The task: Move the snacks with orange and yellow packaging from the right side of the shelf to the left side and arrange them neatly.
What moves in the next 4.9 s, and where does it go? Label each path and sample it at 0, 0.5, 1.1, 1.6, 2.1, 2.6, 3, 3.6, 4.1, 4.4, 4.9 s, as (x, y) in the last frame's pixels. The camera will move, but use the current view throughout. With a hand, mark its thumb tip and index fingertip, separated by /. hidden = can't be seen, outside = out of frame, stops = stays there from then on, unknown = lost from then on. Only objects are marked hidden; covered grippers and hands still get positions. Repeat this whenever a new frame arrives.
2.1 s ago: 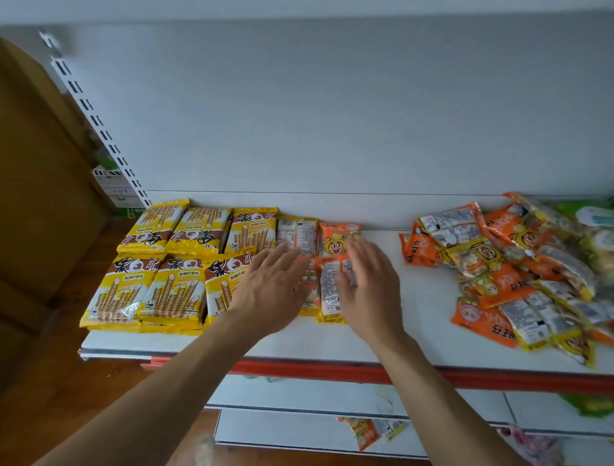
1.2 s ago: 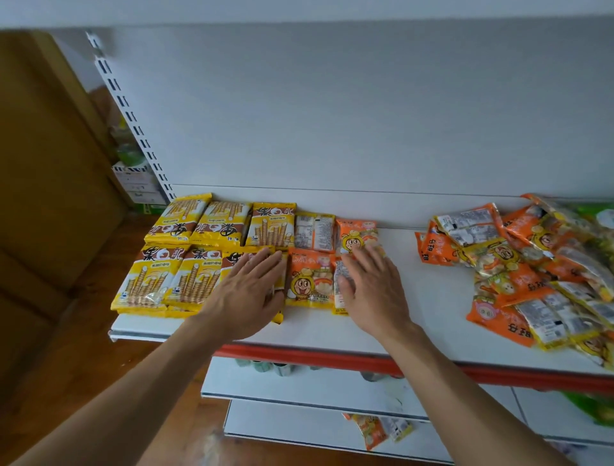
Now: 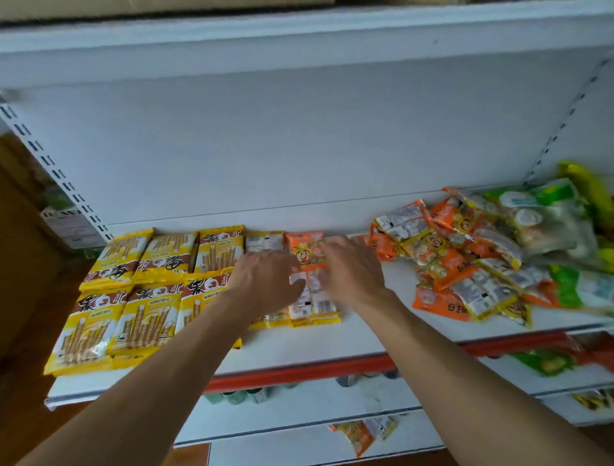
orange and yellow snack packet: (440, 303) (440, 303) (434, 275) (298, 236) (267, 244) stops
orange and yellow snack packet: (447, 270) (451, 252) (456, 228) (349, 233) (308, 239) (298, 240) (309, 240) stops
orange and yellow snack packet: (422, 247) (422, 247) (422, 247) (422, 247) (422, 247) (422, 247) (422, 247) (399, 247) (383, 227) (309, 265) (272, 294)
orange and yellow snack packet: (402, 222) (402, 222) (402, 222) (402, 222) (402, 222) (402, 222) (402, 222) (403, 228) (427, 207) (353, 254) (313, 289)
left hand: (305, 273)/(303, 263) (436, 302)/(426, 271) (426, 283)/(424, 265) (288, 245)/(284, 224) (270, 250)/(263, 228) (270, 248)/(273, 234) (302, 238)/(302, 225) (389, 257)/(389, 235) (361, 230)/(368, 224) (278, 264)/(298, 257) (270, 288)/(270, 270)
right hand: (318, 267)/(318, 252) (424, 274)/(440, 240) (463, 242)/(446, 234) (346, 231)/(346, 235) (313, 225)/(326, 233) (293, 245)/(299, 224) (341, 225)/(340, 212) (418, 236)/(406, 218) (425, 220)/(426, 213) (370, 262)/(356, 243) (347, 277)/(312, 278)

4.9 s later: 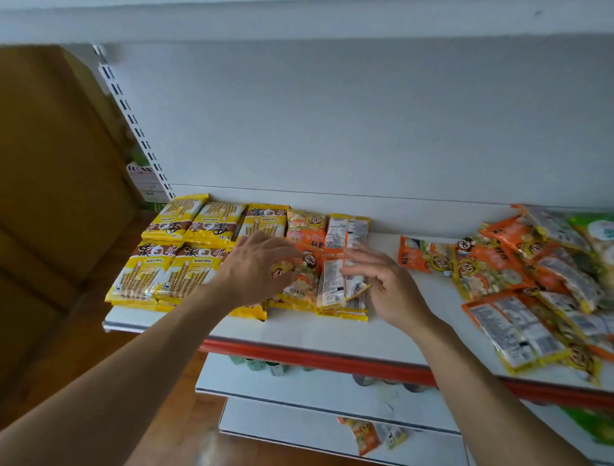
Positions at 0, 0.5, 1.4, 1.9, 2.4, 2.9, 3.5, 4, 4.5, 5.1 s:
orange and yellow snack packet: (299, 278) (300, 277) (289, 271) stops
orange and yellow snack packet: (426, 256) (426, 256) (426, 256) (426, 256) (412, 250) (398, 242) (410, 227) (400, 241) (393, 239) (389, 238)
orange and yellow snack packet: (514, 330) (514, 330) (514, 330) (489, 307) (563, 282) (506, 245) (479, 252) (460, 257) (459, 258) (397, 292)
left hand: (298, 272)/(302, 255) (303, 280)/(308, 248) (321, 257)/(321, 238) (440, 286)/(446, 258) (440, 272)/(432, 258) (394, 263)/(415, 249) (413, 220)/(397, 214) (407, 238)/(411, 215) (404, 248)/(401, 230) (391, 240)/(392, 226)
right hand: (379, 277)/(342, 271) (335, 280)/(331, 254) (357, 254)/(360, 241) (465, 313)/(477, 293) (508, 277)/(498, 268) (474, 221)/(464, 239) (453, 230)/(449, 230) (439, 270)/(437, 245) (427, 282)/(426, 256) (377, 313)/(374, 289)

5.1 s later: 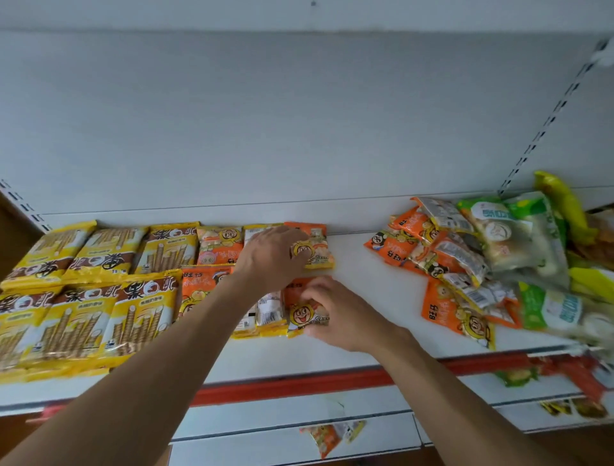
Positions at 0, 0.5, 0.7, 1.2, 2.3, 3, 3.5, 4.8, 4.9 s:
orange and yellow snack packet: (306, 307) (348, 284) (348, 284) (348, 284) hidden hidden hidden hidden hidden
orange and yellow snack packet: (416, 226) (416, 226) (422, 230) (398, 229) (291, 249) (309, 240) (305, 236) stops
orange and yellow snack packet: (460, 257) (445, 255) (454, 256) (451, 245) (303, 301) (310, 304) hidden hidden hidden
orange and yellow snack packet: (390, 246) (390, 246) (390, 246) (390, 246) (390, 246) (370, 242) (299, 291) (341, 290) (341, 290)
orange and yellow snack packet: hidden hidden hidden hidden (402, 227) (402, 227) (402, 227) (372, 231) (378, 242)
orange and yellow snack packet: hidden hidden hidden hidden (434, 250) (434, 250) (434, 250) (442, 218) (438, 212)
left hand: (307, 246)/(308, 230) (403, 256)/(405, 225) (428, 252)/(428, 219) (374, 229)/(388, 212) (251, 265)/(277, 237) (279, 245)/(316, 228) (264, 242)/(296, 222) (348, 230)/(363, 221) (362, 250)/(370, 242)
right hand: (304, 324)/(298, 298) (449, 272)/(463, 239) (469, 260)/(469, 241) (459, 245)/(462, 229) (304, 295)/(307, 267) (383, 249)/(373, 237) (308, 314)/(297, 296) (423, 224)/(432, 213) (421, 214)/(428, 208)

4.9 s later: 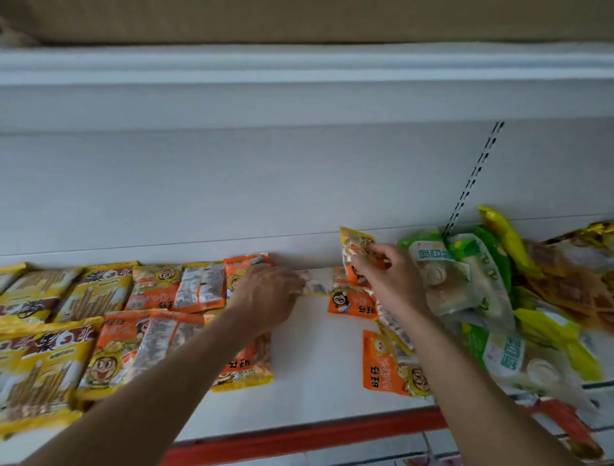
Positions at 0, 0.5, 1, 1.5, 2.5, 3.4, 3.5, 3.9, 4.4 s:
orange and yellow snack packet: (309, 283) (303, 303) hidden hidden hidden hidden hidden hidden hidden
orange and yellow snack packet: (359, 255) (308, 271) (295, 277) (299, 282) stops
orange and yellow snack packet: (352, 300) (350, 298) (348, 296) (346, 294) (316, 318) (310, 347) (315, 355) (295, 355) (295, 355)
orange and yellow snack packet: hidden (386, 285) (386, 285) (373, 279) (348, 263) (301, 284) (305, 278) stops
orange and yellow snack packet: (394, 330) (394, 330) (394, 330) (394, 330) (394, 330) (408, 337) (410, 338) (415, 341) (404, 322)
orange and yellow snack packet: (395, 366) (395, 366) (395, 366) (395, 366) (395, 366) (395, 366) (395, 366) (409, 371) (392, 350)
left hand: (296, 292)/(308, 282) (294, 303)/(295, 279) (304, 297)/(298, 267) (331, 295)/(331, 272) (312, 329)/(331, 323) (324, 350)/(318, 340) (334, 351)/(329, 335) (404, 377)/(388, 320) (374, 335)/(380, 301)
right hand: (354, 253)/(366, 245) (307, 262)/(318, 261) (300, 292)/(296, 275) (367, 283)/(370, 269) (345, 249)/(341, 246) (314, 275)/(311, 261) (338, 286)/(332, 265) (416, 373)/(427, 334) (394, 346)/(408, 306)

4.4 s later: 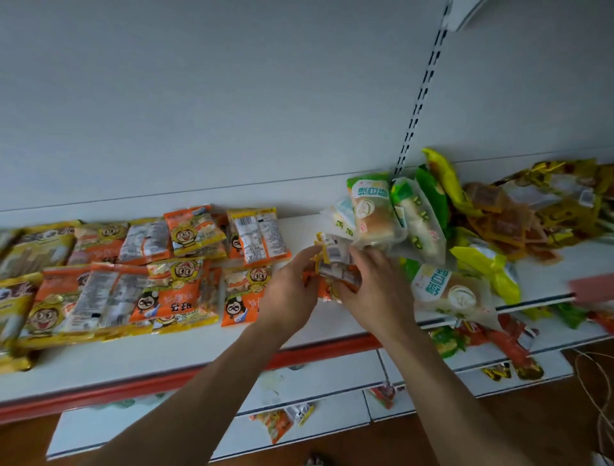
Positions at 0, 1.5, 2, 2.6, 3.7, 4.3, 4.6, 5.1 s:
orange and yellow snack packet: (337, 258) (233, 272) (256, 277) (249, 295) (249, 295) (249, 295) (249, 295) hidden
orange and yellow snack packet: hidden (201, 292) (148, 250) (158, 249) (184, 235) (90, 245) (166, 231) (233, 283)
orange and yellow snack packet: (328, 284) (181, 298) (99, 269) (107, 266) (140, 241) (34, 268) (113, 236) (142, 237)
left hand: (314, 273)/(320, 242) (198, 287)/(213, 273) (120, 261)/(132, 245) (131, 257)/(141, 246) (167, 237)/(171, 227) (66, 250)/(72, 240) (141, 230)/(147, 222) (152, 235)/(129, 224)
right hand: (333, 282)/(348, 246) (230, 279)/(233, 264) (253, 279)/(255, 266) (249, 249)/(259, 227) (182, 223)/(187, 227) (188, 238)/(185, 235) (165, 206)/(179, 218) (232, 267)/(249, 240)

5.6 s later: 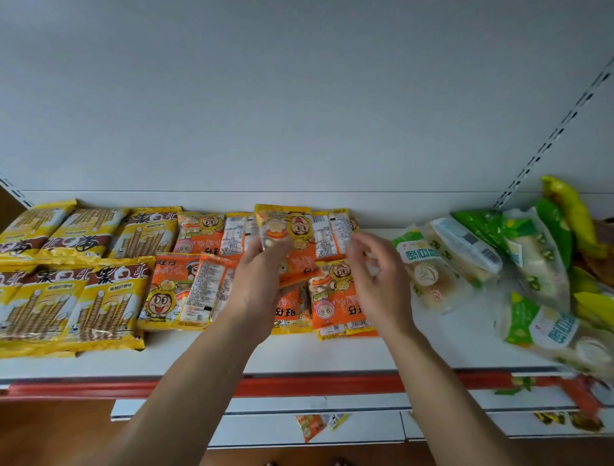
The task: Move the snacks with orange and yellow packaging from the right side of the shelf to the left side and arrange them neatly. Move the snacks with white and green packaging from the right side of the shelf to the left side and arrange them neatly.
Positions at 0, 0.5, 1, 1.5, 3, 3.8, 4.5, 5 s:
orange and yellow snack packet: (286, 241) (333, 224) (323, 230) stops
white and green snack bag: (423, 268) (423, 268) (423, 268) (423, 268) (423, 268) (411, 252) (389, 239) (388, 244)
white and green snack bag: (561, 332) (561, 332) (561, 332) (561, 332) (561, 332) (568, 333) (515, 286) (455, 248)
left hand: (291, 236)/(291, 226) (305, 229)/(303, 209) (303, 258)/(292, 227) (281, 248)/(271, 218) (292, 259)/(281, 229) (464, 298)/(461, 258) (420, 271)/(425, 233) (406, 283)/(411, 232)
right hand: (345, 247)/(345, 234) (345, 217)/(353, 203) (317, 227)/(321, 210) (320, 233)/(332, 208) (325, 236)/(333, 229) (501, 324)/(517, 287) (458, 270)/(466, 236) (427, 239)/(429, 213)

